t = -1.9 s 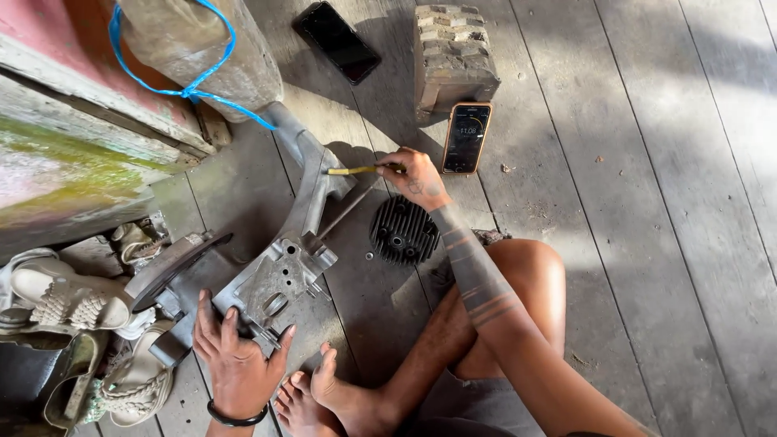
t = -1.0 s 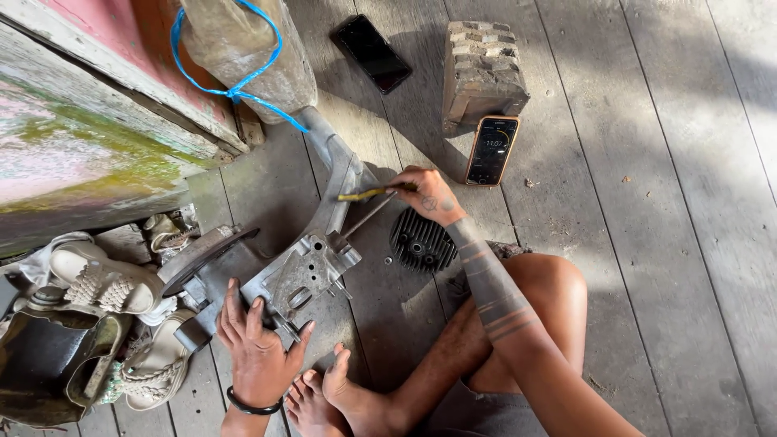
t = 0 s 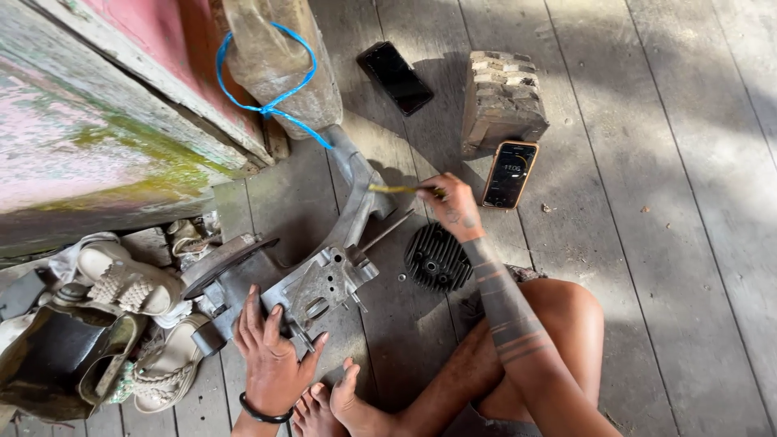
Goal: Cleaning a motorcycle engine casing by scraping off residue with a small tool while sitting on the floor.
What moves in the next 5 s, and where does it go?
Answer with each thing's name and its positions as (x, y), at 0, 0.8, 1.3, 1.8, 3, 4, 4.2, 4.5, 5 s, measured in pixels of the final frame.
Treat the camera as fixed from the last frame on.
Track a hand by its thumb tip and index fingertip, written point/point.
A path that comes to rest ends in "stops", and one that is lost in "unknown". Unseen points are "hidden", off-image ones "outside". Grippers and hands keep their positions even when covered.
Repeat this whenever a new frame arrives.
yellow-handled wire brush: (404, 189) (399, 194) (413, 184) (416, 200) (409, 202) stops
right hand: (419, 196)/(419, 192) (417, 200)/(416, 192) (429, 193)/(425, 183) (420, 211)/(418, 204) (416, 218)/(409, 202) (417, 222)/(418, 208) (411, 226)/(412, 213) (410, 225)/(409, 211) (415, 221)/(410, 209)

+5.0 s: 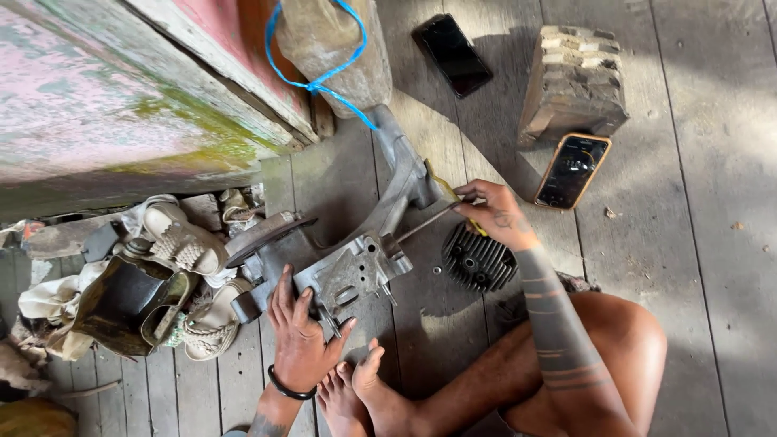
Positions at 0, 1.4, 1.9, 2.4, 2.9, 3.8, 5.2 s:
yellow-handled wire brush: (453, 194) (441, 196) (466, 183) (467, 180) (457, 186) (448, 175) (442, 185)
right hand: (458, 210)/(454, 196) (461, 203)/(454, 192) (479, 191)/(475, 185) (486, 191)/(482, 179) (474, 196)/(465, 185) (466, 194)/(458, 180) (467, 198)/(456, 185)

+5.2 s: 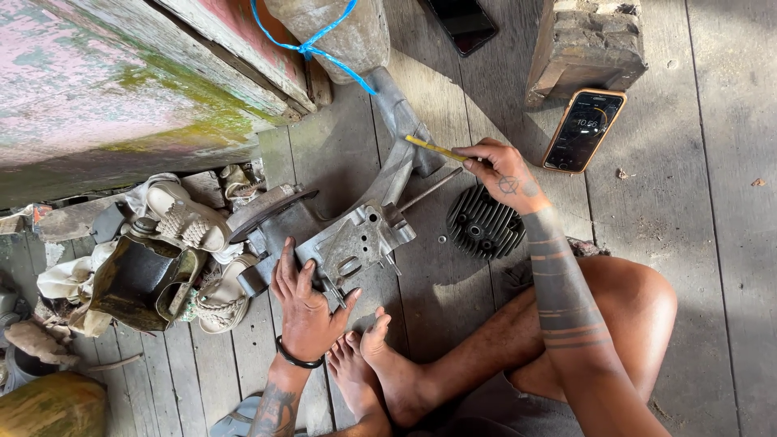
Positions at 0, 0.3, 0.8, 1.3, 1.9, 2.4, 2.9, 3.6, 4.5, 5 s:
yellow-handled wire brush: (442, 151) (447, 144) (446, 144) (448, 143) (440, 153) (436, 159) (439, 156) (441, 167) (617, 160) (530, 198)
gray metal engine casing: (330, 235) (330, 236) (329, 236) (331, 237) (332, 236) (332, 235) (331, 238) (341, 238) (344, 247) (344, 247)
left hand: (358, 289)/(311, 258) (358, 289)/(312, 258) (360, 290)/(312, 259) (360, 290)/(312, 260) (360, 289)/(315, 259) (362, 291)/(315, 260) (360, 292)/(313, 264) (355, 297)/(317, 266) outside outside
right hand: (469, 163)/(457, 150) (471, 160)/(459, 148) (471, 161)/(458, 148) (471, 162)/(459, 149) (469, 164)/(456, 152) (467, 169)/(454, 157) (466, 165)/(451, 155) (461, 172)/(451, 162) (624, 202)/(624, 178) unknown

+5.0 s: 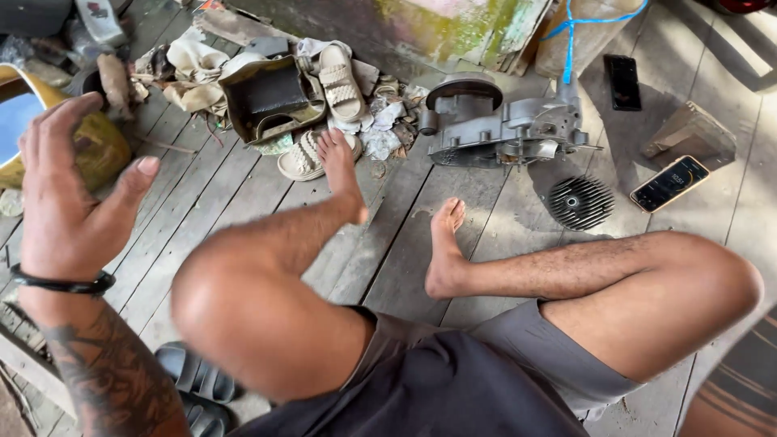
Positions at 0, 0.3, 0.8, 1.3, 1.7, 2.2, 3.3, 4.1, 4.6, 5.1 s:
yellow-handled wire brush: (711, 119) (690, 106) (650, 81) (633, 83) (639, 93) (658, 96) (644, 109) (642, 99) (644, 101) (641, 107)
left hand: (156, 161)/(91, 98) (291, 158)/(289, 99) (451, 116)/(465, 75) (454, 112)/(457, 72) (510, 108)/(536, 50) (499, 111)/(511, 76) (444, 148)/(454, 124) (441, 155)/(453, 128) (435, 160)/(447, 132) (438, 157)/(452, 128)

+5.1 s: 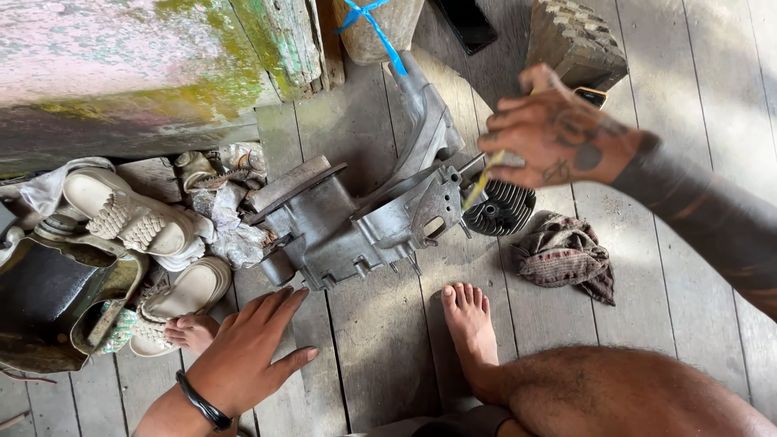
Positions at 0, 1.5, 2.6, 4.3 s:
yellow-handled wire brush: (490, 166) (535, 171) (521, 181) outside
left hand: (313, 354)/(301, 291) (311, 360)/(299, 298) (308, 365)/(298, 303) (227, 328)/(205, 294)
right hand: (491, 174)/(496, 159) (564, 171)/(550, 182) (556, 179)/(537, 184) outside

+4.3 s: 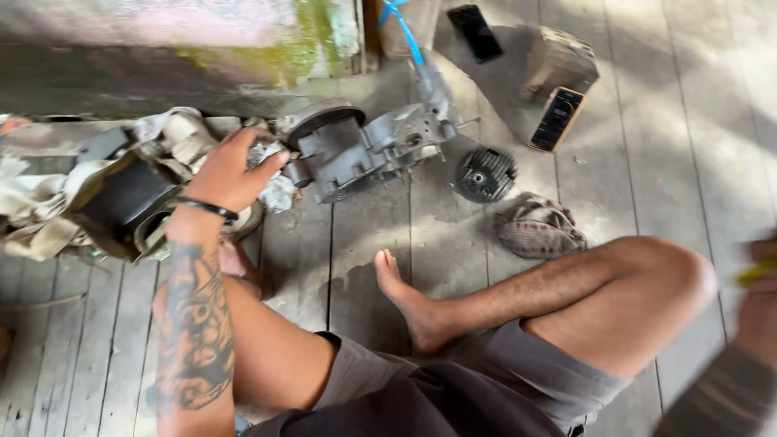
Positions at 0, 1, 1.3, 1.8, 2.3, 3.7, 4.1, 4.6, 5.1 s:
yellow-handled wire brush: (755, 272) (465, 208) (457, 171) (448, 151) (450, 152) (443, 194) (487, 200) (415, 212) (445, 183)
left hand: (282, 159)/(273, 143) (396, 104)/(381, 75) (408, 115)/(400, 119) (407, 110)/(401, 115) (405, 112)/(399, 117) (397, 112)/(391, 115) (395, 117)/(387, 121) (397, 113)/(391, 125) (393, 120)/(389, 124)
right hand: outside/(772, 243) (468, 215)/(478, 191) (461, 202)/(464, 172) (453, 184)/(452, 151) (460, 183)/(459, 155) (447, 200)/(440, 174) (497, 224)/(494, 202) (423, 231)/(418, 204) (449, 204)/(449, 187)

